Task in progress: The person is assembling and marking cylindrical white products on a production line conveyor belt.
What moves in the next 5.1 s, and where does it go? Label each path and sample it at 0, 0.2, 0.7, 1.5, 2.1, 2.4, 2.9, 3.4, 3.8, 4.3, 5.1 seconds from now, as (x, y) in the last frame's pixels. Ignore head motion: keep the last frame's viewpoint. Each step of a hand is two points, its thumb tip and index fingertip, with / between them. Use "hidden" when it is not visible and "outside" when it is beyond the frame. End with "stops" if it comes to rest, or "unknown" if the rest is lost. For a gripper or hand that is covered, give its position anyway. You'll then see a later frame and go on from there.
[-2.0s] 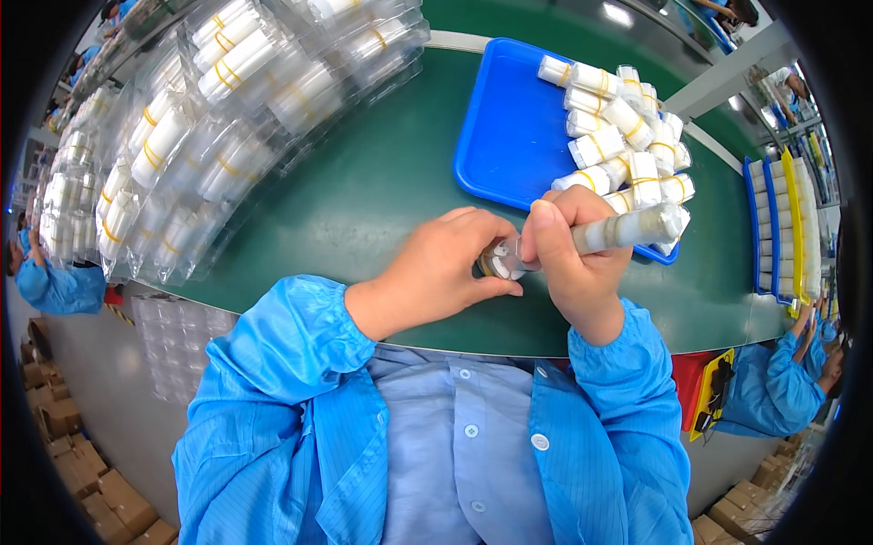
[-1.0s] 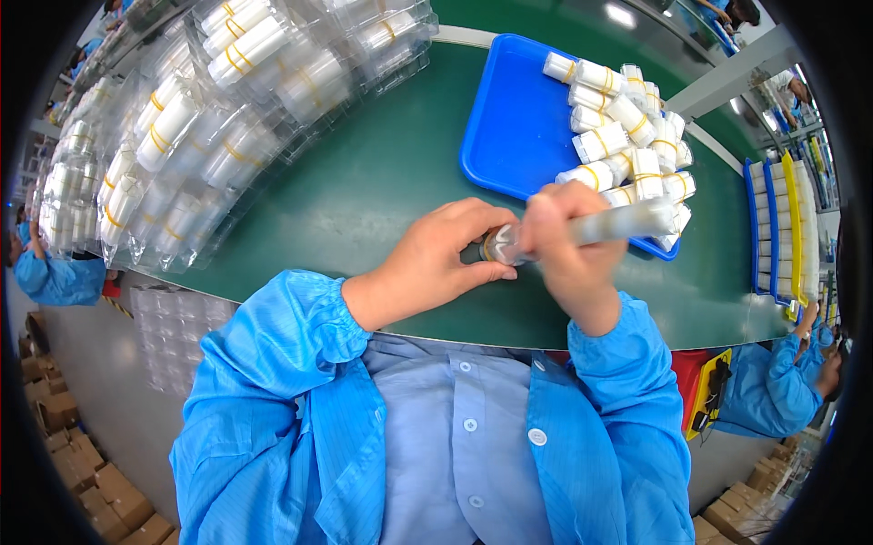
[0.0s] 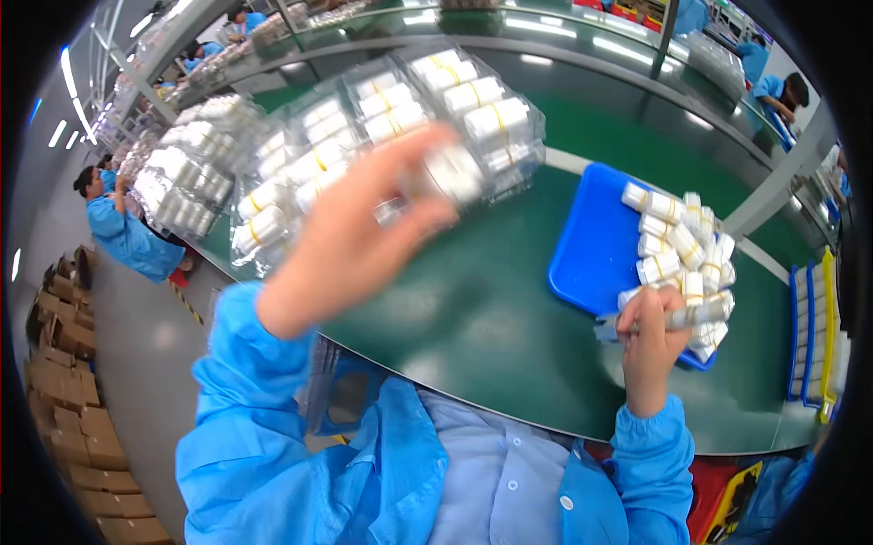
metal hand tool with taped handle: (666, 320) (658, 330) (720, 317) (707, 306) (641, 327) (627, 326) (609, 325) (682, 290) (665, 299) (657, 316) (703, 300)
white rubber-banded cylindrical bundle: (450, 174) (351, 52) hidden hidden hidden hidden hidden hidden hidden hidden hidden
white rubber-banded cylindrical bundle: (666, 208) (666, 208) (666, 208) (579, 279) (560, 336) (560, 336) (558, 340) (561, 339) (543, 328) (400, 12) hidden
left hand: (438, 198)/(447, 130) (351, 66)/(351, 31) (573, 231)/(586, 209) (578, 284)/(608, 251) (566, 361)/(582, 296) (565, 360)/(579, 308) (562, 363)/(575, 314) (567, 338)/(573, 315) (539, 345)/(553, 298) (407, 25)/(398, 4) (631, 184)/(639, 176)
right hand: (651, 284)/(643, 306) (640, 299)/(632, 322) (713, 278)/(698, 299) (700, 272)/(687, 293) (607, 301)/(609, 323) (591, 296)/(595, 324) (570, 301)/(585, 322) (684, 257)/(673, 282) (655, 267)/(647, 290) (635, 288)/(629, 308) (696, 264)/(685, 285)

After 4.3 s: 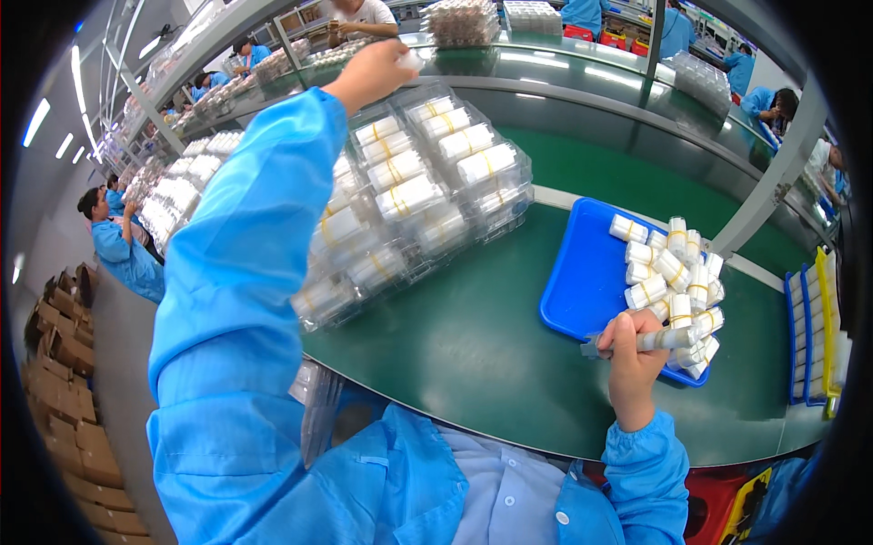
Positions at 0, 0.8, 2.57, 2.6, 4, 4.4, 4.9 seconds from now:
metal hand tool with taped handle: (644, 342) (688, 323) (613, 341) (614, 341) (656, 328) (639, 350) (679, 343)
white rubber-banded cylindrical bundle: (629, 230) (633, 229) (568, 359) (569, 358) (539, 337) (364, 86) hidden
left hand: (414, 75)/(405, 53) (622, 220)/(630, 212) (572, 379)/(583, 332) (572, 380)/(582, 334) (542, 334)/(557, 308) (364, 99)/(360, 70) (438, 119)/(447, 98)
right hand: (621, 317)/(617, 336) (680, 291)/(670, 311) (579, 323)/(592, 344) (578, 323)/(591, 344) (633, 305)/(631, 325) (616, 324)/(613, 345) (665, 312)/(656, 328)

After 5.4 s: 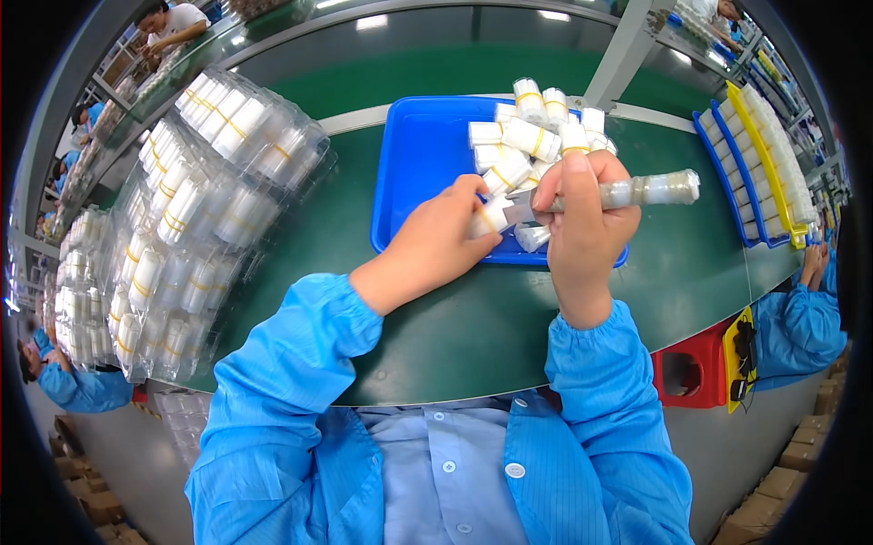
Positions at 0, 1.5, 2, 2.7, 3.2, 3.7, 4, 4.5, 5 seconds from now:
metal hand tool with taped handle: (604, 196) (482, 269) (453, 265) (530, 212) (532, 223) (521, 230) (510, 244) (612, 198) (608, 196)
white rubber-banded cylindrical bundle: (488, 218) (429, 304) (424, 307) (419, 289) (392, 286) (288, 276) (81, 235) hidden hidden
white rubber-banded cylindrical bundle: (506, 172) (506, 172) (506, 172) (506, 172) (506, 172) (506, 172) (506, 172) (506, 172) (468, 196)
left hand: (495, 239)/(485, 190) (444, 316)/(447, 279) (448, 322)/(445, 277) (425, 297)/(432, 256) (375, 263)/(416, 245) (317, 293)/(294, 240) (92, 244)/(78, 223) (392, 231)/(387, 202) (461, 229)/(459, 179)
right hand: (573, 153)/(564, 188) (426, 261)/(450, 283) (406, 261)/(430, 285) (501, 177)/(503, 211) (508, 191)/(511, 222) (490, 204)/(493, 231) (472, 218)/(482, 246) (597, 154)/(589, 184) (599, 153)/(586, 185)

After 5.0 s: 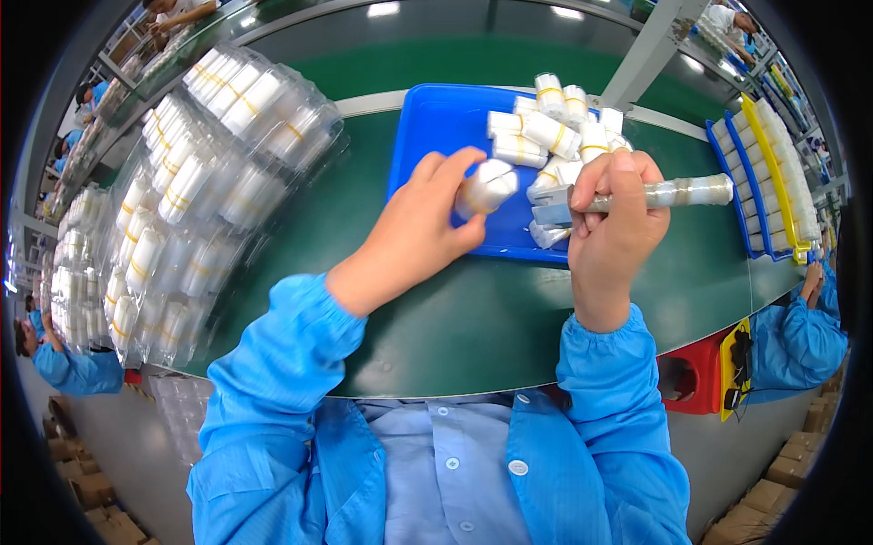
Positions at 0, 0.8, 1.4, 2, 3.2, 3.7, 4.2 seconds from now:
metal hand tool with taped handle: (632, 198) (512, 268) (504, 260) (475, 270) (561, 210) (550, 211) (545, 206)
white rubber-banded cylindrical bundle: (486, 188) (440, 292) (440, 293) (434, 295) (418, 277) (420, 278) (390, 276)
left hand: (476, 221)/(476, 170) (446, 311)/(445, 272) (443, 313)/(449, 265) (454, 316)/(450, 267) (423, 287)/(426, 238) (436, 294)/(424, 245) (366, 259)/(416, 240)
right hand: (625, 154)/(610, 184) (455, 250)/(474, 274) (449, 242)/(468, 268) (415, 266)/(450, 279) (538, 170)/(535, 203) (530, 172)/(527, 205) (521, 171)/(522, 202)

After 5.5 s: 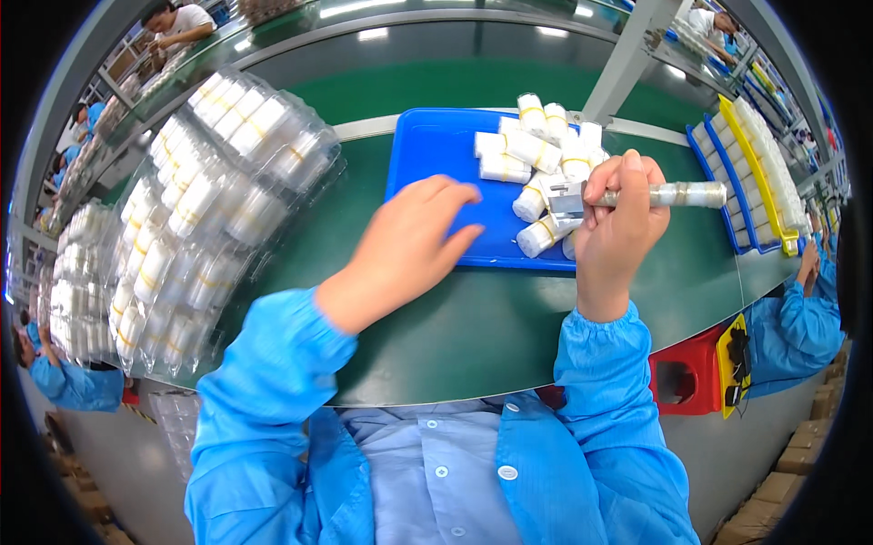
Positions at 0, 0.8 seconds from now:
metal hand tool with taped handle: (636, 196) (546, 219)
white rubber-banded cylindrical bundle: (543, 234) (420, 293)
left hand: (473, 229)/(473, 199) (412, 321)/(423, 271)
right hand: (635, 156)/(623, 184) (526, 186)/(525, 218)

